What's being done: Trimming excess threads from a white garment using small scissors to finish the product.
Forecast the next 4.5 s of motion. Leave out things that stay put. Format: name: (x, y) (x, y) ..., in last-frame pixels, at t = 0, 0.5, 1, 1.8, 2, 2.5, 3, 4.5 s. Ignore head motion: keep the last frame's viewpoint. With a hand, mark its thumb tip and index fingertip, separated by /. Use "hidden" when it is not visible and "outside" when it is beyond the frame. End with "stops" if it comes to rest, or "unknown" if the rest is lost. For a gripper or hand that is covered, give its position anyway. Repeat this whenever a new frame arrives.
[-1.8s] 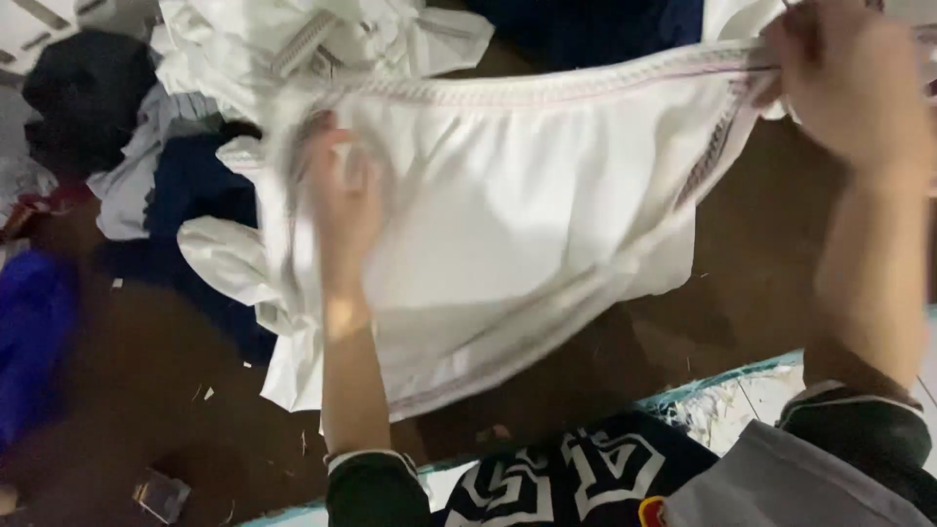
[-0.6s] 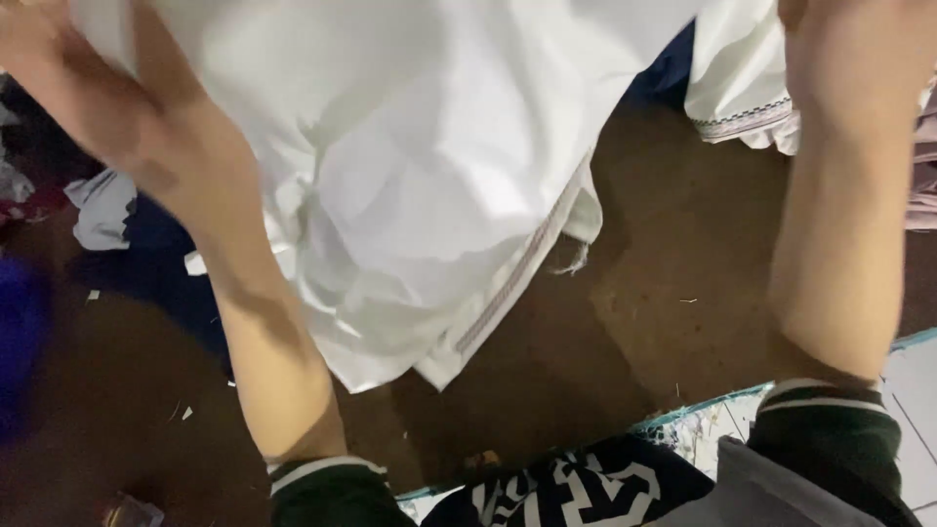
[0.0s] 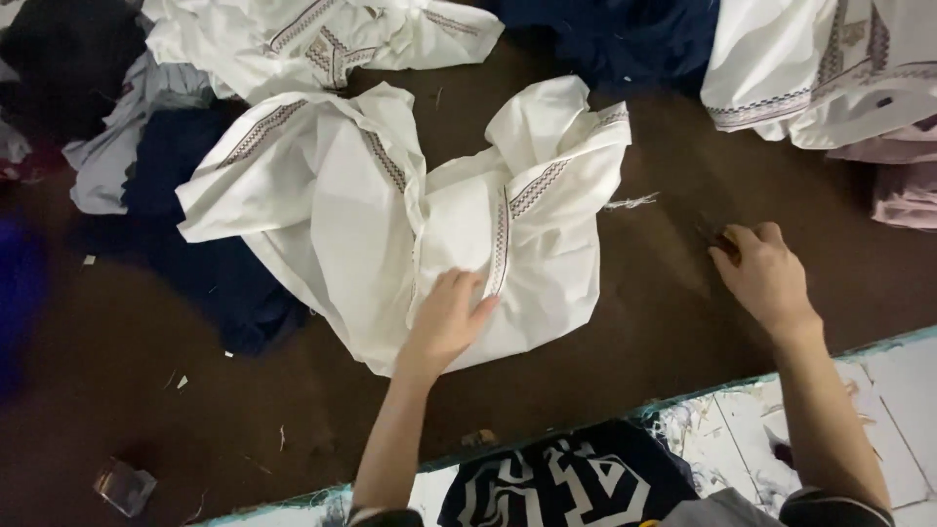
white embroidered shirt: (417, 227) (422, 228) (408, 239) (360, 230) (369, 235) (389, 241) (396, 211) (388, 215)
yellow thread snips: (717, 239) (746, 258) (746, 258) (746, 258) (746, 258) (736, 250) (660, 353) (644, 339)
left hand: (493, 297)/(476, 291) (499, 254)/(484, 257) (331, 218)/(313, 216) (407, 264)/(389, 245) (466, 321)/(454, 315) (618, 325)/(622, 311) (615, 324)/(638, 315) (608, 318)/(604, 317)
right hand: (720, 254)/(730, 231) (623, 203)/(627, 204) (698, 340)/(699, 333) (653, 360)/(657, 347) (691, 324)/(703, 313) (746, 266)/(752, 260) (645, 366)/(665, 333) (639, 355)/(647, 353)

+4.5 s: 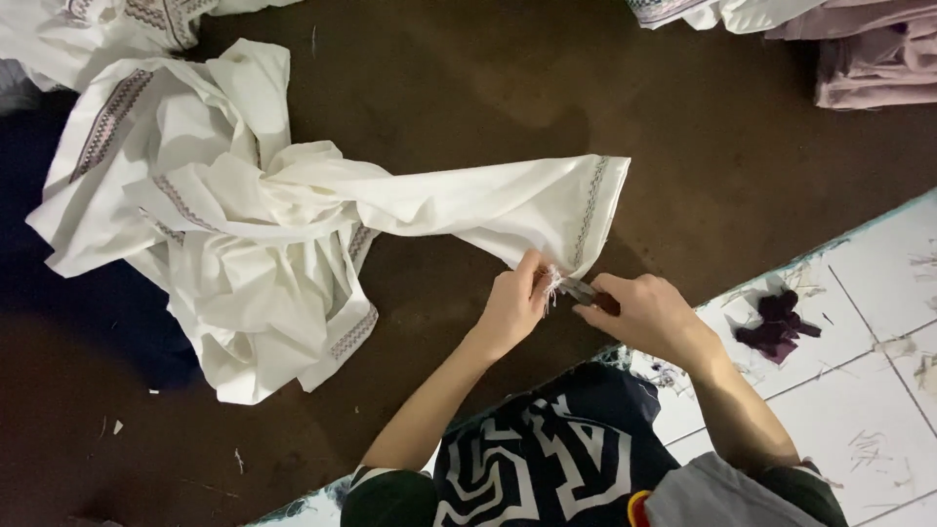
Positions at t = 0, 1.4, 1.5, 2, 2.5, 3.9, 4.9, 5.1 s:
white embroidered shirt: (263, 220) (278, 223) (278, 223) (295, 221) (287, 224) (273, 240) (279, 238) (276, 233)
yellow thread snips: (589, 294) (688, 261) (690, 290) (666, 349) (684, 279) (522, 312) (549, 312) (533, 319)
left hand: (549, 276)/(545, 275) (654, 344)/(661, 353) (628, 317)/(637, 322) (631, 310)/(634, 303) (633, 332)/(633, 295) (515, 340)/(496, 261) (528, 343)/(509, 269) (533, 348)/(504, 269)
right hand: (585, 311)/(595, 305) (671, 276)/(686, 263) (675, 308)/(692, 297) (652, 358)/(679, 371) (664, 292)/(667, 256) (531, 321)/(520, 306) (547, 328)/(545, 301) (531, 324)/(548, 308)

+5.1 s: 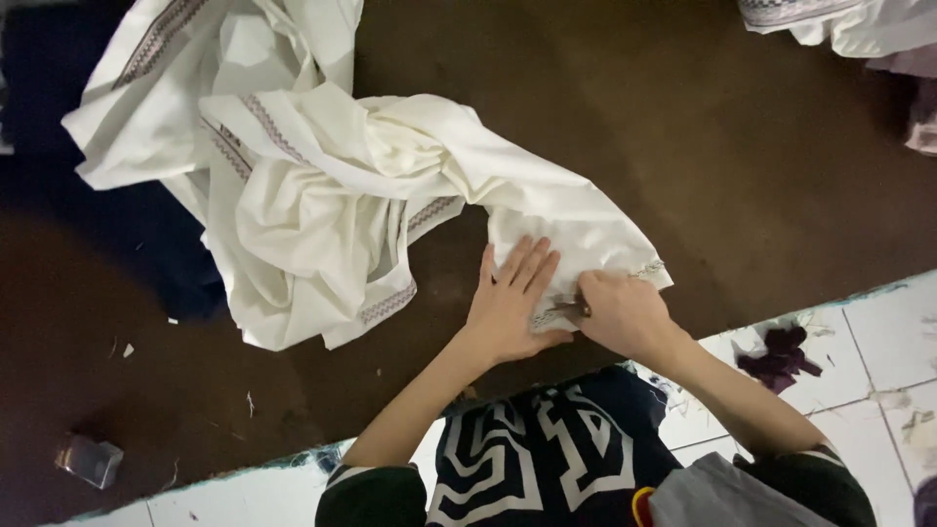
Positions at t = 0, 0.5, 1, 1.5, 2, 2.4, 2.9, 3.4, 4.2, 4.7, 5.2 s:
white embroidered shirt: (329, 176) (341, 173) (334, 179) (332, 185) (324, 190) (325, 184) (331, 182) (330, 183) (335, 182) (331, 183) (344, 189)
yellow thread snips: (572, 309) (647, 291) (567, 310) (559, 300) (589, 301) (721, 300) (569, 305) (604, 300) (583, 299) (641, 321) (716, 349)
left hand: (572, 337)/(558, 252) (565, 331)/(548, 256) (567, 334)/(548, 261) (555, 335)/(546, 260) (570, 337)/(544, 258) (568, 334)/(544, 255) (572, 332)/(554, 254) (573, 334)/(554, 255) (592, 346)/(568, 279) (590, 351)/(568, 274) (562, 339)/(566, 309)
right hand: (568, 313)/(588, 300) (645, 298)/(649, 280) (568, 320)/(586, 303) (548, 310)/(585, 304) (583, 315)/(593, 297) (710, 292)/(711, 294) (572, 319)/(588, 298) (604, 314)/(609, 291) (575, 310)/(604, 298) (720, 270)/(734, 266) (689, 358)/(715, 367)

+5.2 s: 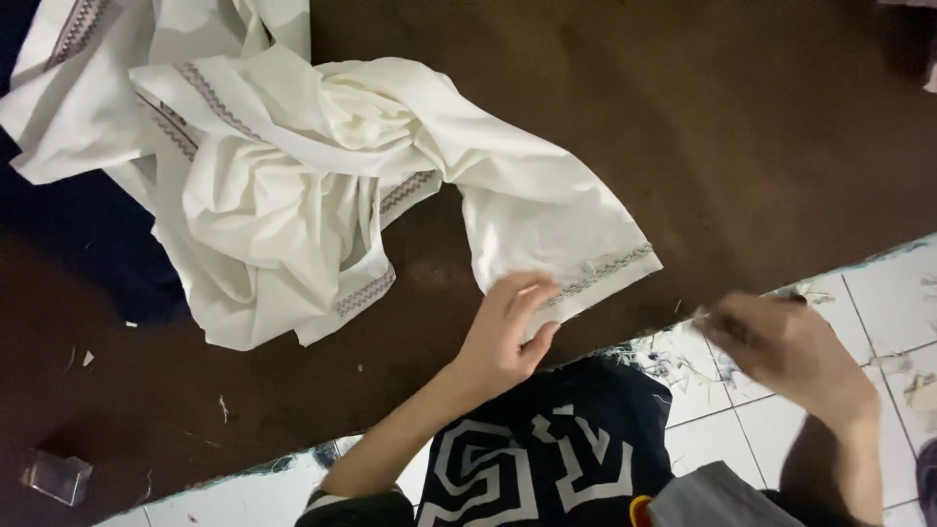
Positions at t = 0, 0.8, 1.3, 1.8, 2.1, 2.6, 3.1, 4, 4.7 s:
yellow thread snips: (725, 325) (671, 365) (634, 340) (630, 340) (612, 346) (603, 349) (689, 329) (580, 336) (567, 340)
left hand: (556, 322)/(559, 289) (535, 321)/(525, 311) (548, 336)/(535, 314) (562, 336)/(558, 317) (556, 335)/(550, 316) (560, 342)/(555, 320) (564, 324)/(554, 304) (498, 339)/(498, 330) (496, 329)/(499, 331)
right hand: (695, 335)/(724, 344) (655, 385)/(677, 365) (606, 337)/(605, 333) (596, 333)/(586, 317) (576, 338)/(567, 329) (579, 330)/(577, 334) (633, 321)/(628, 326) (574, 322)/(574, 313) (556, 337)/(553, 325)

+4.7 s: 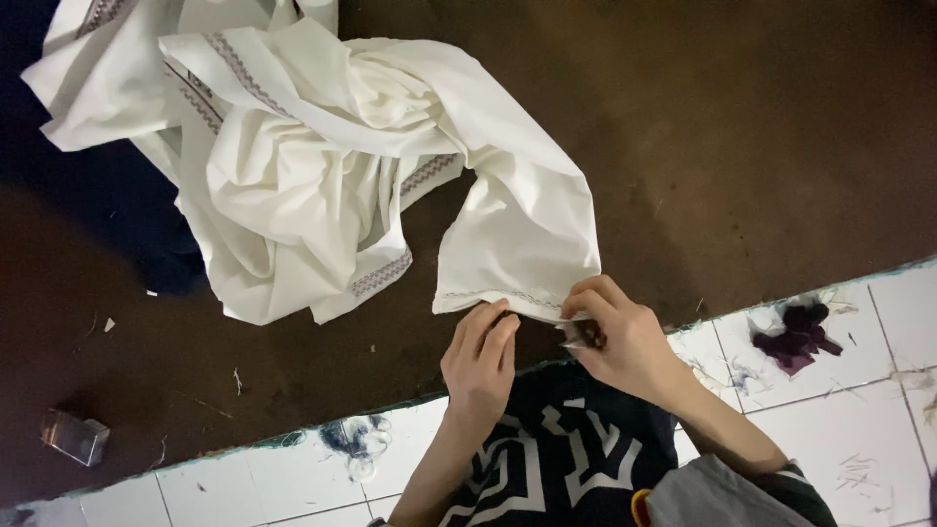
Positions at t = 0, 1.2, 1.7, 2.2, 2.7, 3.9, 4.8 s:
white embroidered shirt: (322, 146) (325, 203) (318, 206) (307, 177) (313, 181) (308, 169) (312, 162)
yellow thread snips: (583, 334) (628, 362) (567, 382) (546, 333) (527, 361) (538, 396) (546, 350)
left hand: (512, 319)/(515, 321) (395, 470)/(403, 418) (506, 337)/(516, 318) (487, 315)/(508, 312) (482, 291)/(494, 330) (478, 296)/(502, 304) (487, 332)/(467, 283)
right hand: (572, 331)/(570, 319) (604, 339)/(606, 343) (551, 369)/(541, 364) (524, 322)/(518, 306) (530, 335)/(524, 339) (521, 358)/(538, 374) (524, 331)/(519, 320)

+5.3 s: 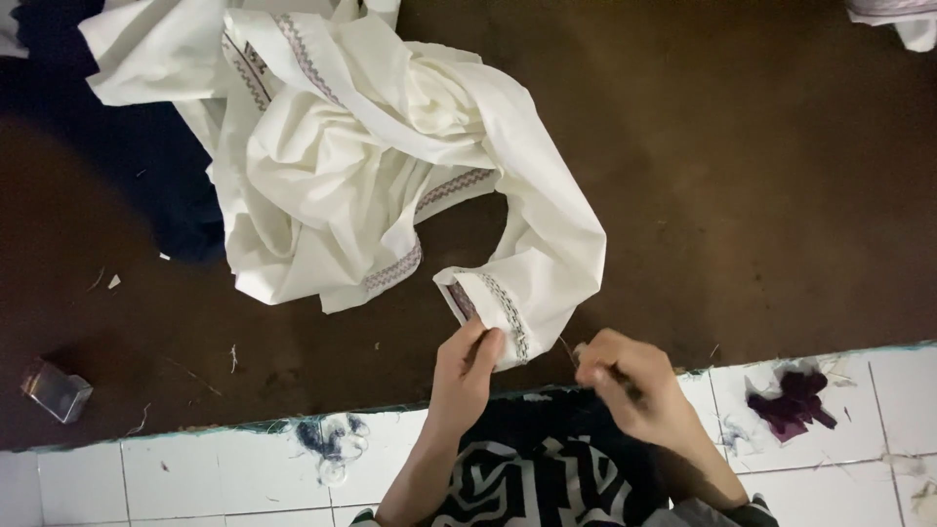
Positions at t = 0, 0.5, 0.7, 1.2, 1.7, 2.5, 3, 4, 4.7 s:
yellow thread snips: (621, 381) (577, 358) (609, 353) (611, 360) (632, 363) (606, 415) (587, 375) (591, 386) (602, 383)
left hand: (496, 333)/(495, 354) (506, 335)/(530, 335) (508, 334)/(533, 344) (536, 342)/(514, 382) (465, 328)/(459, 364) (515, 335)/(506, 365) (527, 347)/(522, 366) (532, 357)/(526, 372) (535, 367)/(544, 369)
right hand: (592, 373)/(587, 385) (545, 364)/(549, 342) (565, 348)/(567, 343) (577, 343)/(574, 364) (618, 359)/(616, 354) (581, 410)/(580, 423) (574, 377)/(589, 370) (574, 383)/(585, 378) (577, 387)/(581, 361)

